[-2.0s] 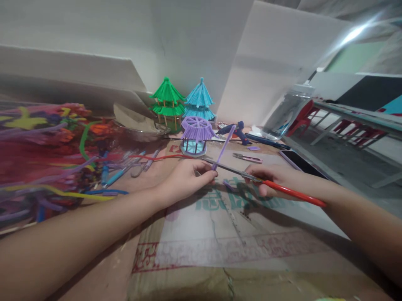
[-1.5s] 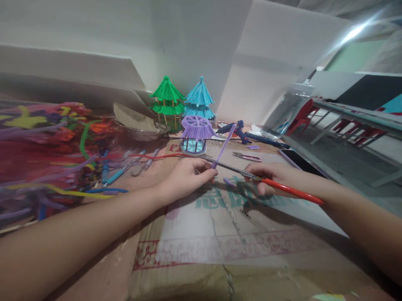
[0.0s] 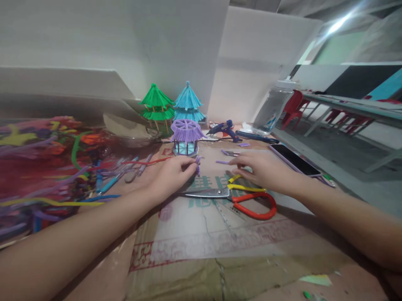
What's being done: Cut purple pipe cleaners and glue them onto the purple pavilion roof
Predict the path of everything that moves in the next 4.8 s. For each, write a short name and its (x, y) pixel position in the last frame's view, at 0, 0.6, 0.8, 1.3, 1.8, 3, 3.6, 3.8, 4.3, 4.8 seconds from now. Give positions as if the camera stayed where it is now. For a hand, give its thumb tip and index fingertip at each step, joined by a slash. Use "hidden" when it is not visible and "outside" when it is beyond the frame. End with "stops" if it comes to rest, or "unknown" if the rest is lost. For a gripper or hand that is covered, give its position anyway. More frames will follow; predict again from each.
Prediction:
purple pipe cleaner: (223, 162) (226, 162) (224, 163) (209, 169) (211, 158) stops
left hand: (196, 165)/(197, 172) (197, 168)/(199, 167) (198, 167)/(198, 167) (206, 170)/(206, 174) (207, 172)/(206, 178) (207, 175)/(206, 185) (208, 177)/(206, 187) (210, 179)/(206, 187) (209, 179)/(206, 187) (210, 181)/(210, 187)
right hand: (233, 172)/(229, 169) (234, 163)/(235, 164) (234, 163)/(232, 165) (217, 161)/(214, 167) (217, 160)/(215, 148) (206, 169)/(213, 170) (206, 169)/(212, 170) (207, 169)/(212, 170) (206, 171)/(206, 174) (206, 171)/(212, 175)

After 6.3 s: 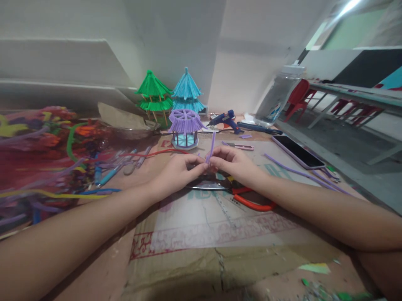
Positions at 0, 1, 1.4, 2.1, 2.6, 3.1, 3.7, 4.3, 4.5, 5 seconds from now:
purple pipe cleaner: (212, 147) (212, 148) (213, 152) (211, 151) (210, 153) (212, 152) (212, 151) (214, 153) (213, 152) (220, 142)
left hand: (208, 166)/(210, 173) (208, 167)/(207, 173) (209, 169)/(206, 179) (210, 171)/(207, 179) (210, 170)/(207, 179) (204, 166)/(207, 178) (208, 177)/(213, 179) (212, 176)/(210, 181) (210, 176)/(209, 180) (208, 166)/(208, 169)
right hand: (206, 161)/(209, 162) (206, 160)/(211, 159) (206, 163)/(214, 163) (205, 164)/(212, 163) (205, 166)/(209, 168) (204, 165)/(212, 165) (205, 163)/(212, 166) (204, 167)/(212, 168) (204, 166)/(212, 168) (213, 152)/(217, 156)

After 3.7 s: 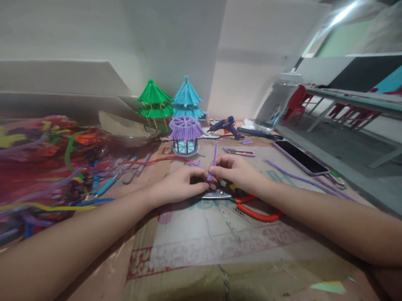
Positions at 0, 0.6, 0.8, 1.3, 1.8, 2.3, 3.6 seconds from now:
purple pipe cleaner: (214, 159) (216, 160) (215, 160) (221, 149) (217, 158) (220, 153) (216, 159)
left hand: (210, 186)/(215, 188) (214, 185)/(212, 190) (212, 185)/(211, 188) (210, 174)/(210, 177) (206, 170)/(208, 175) (208, 172)/(212, 175) (212, 176)/(209, 183)
right hand: (207, 171)/(214, 174) (206, 175)/(214, 176) (206, 174)/(214, 176) (215, 160)/(219, 164) (214, 166)/(218, 169) (211, 166)/(217, 170) (208, 172)/(206, 173)

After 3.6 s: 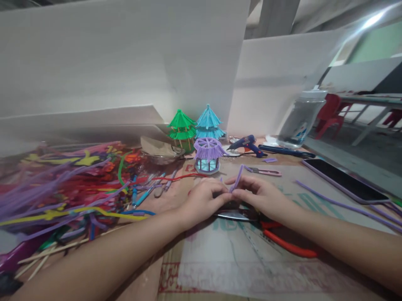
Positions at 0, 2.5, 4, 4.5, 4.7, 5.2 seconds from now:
red and yellow handled scissors: (259, 220) (287, 186) (277, 199) (276, 199) (277, 199) (282, 194)
purple pipe cleaner: (237, 178) (221, 168) (234, 172) (231, 170) (229, 172) (220, 190)
left hand: (234, 195)/(231, 202) (222, 178)/(222, 186) (232, 190)/(232, 194) (232, 190)/(235, 193) (232, 190)/(233, 196) (217, 173)/(216, 188)
right hand: (230, 191)/(228, 192) (286, 198)/(266, 178) (272, 214)/(266, 206) (270, 214)/(265, 205) (268, 214)/(265, 205) (278, 209)/(268, 197)

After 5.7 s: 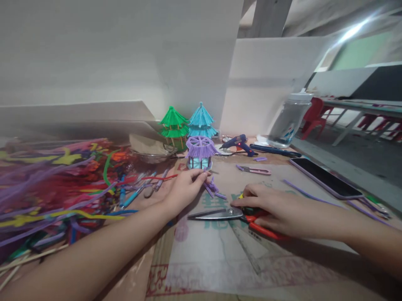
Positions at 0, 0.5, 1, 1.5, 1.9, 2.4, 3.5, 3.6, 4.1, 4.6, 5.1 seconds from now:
purple pipe cleaner: (210, 191) (205, 185) (217, 180) (221, 177) (220, 178) (219, 179) (220, 181) (220, 181) (221, 179) stops
left hand: (207, 173)/(211, 179) (206, 174)/(208, 173) (207, 171)/(207, 174) (219, 184)/(220, 191) (219, 185)/(221, 192) (220, 187)/(222, 192) (222, 194)/(219, 193) (222, 194)/(220, 195) (222, 193)/(222, 196) (218, 183)/(214, 200) (221, 186)/(221, 193)
right hand: (255, 220)/(231, 207) (209, 195)/(211, 191) (216, 187)/(219, 185) (218, 179)/(222, 179) (217, 180)/(222, 178) (216, 181)/(221, 180) (215, 181)/(222, 184) (215, 181)/(221, 183) (215, 181)/(220, 186) (216, 180)/(222, 183) (216, 182)/(219, 185)

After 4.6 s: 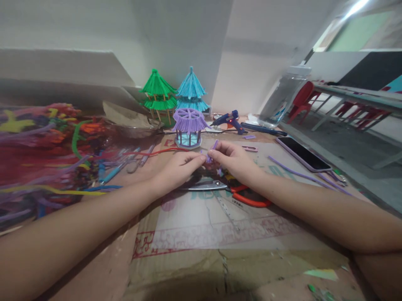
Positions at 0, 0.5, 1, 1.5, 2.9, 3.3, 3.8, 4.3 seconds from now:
red and yellow handled scissors: (229, 188) (229, 188) (229, 188) (229, 188) (252, 181) (261, 161) (252, 165) (251, 166)
purple pipe cleaner: (213, 150) (210, 149) (210, 151) (209, 154) (205, 149) (207, 151) (209, 153) (210, 153)
left hand: (207, 157)/(202, 173) (210, 160)/(209, 167) (210, 163)/(210, 170) (206, 157)/(209, 169) (208, 159)/(207, 164) (208, 161)/(207, 168) (209, 164)/(210, 170) (210, 165)/(210, 171)
right hand: (205, 154)/(211, 157) (205, 155)/(208, 159) (205, 157)/(209, 160) (205, 156)/(210, 159) (256, 183)/(235, 174) (264, 176)/(245, 159) (249, 179)/(240, 170) (248, 180)/(238, 170)

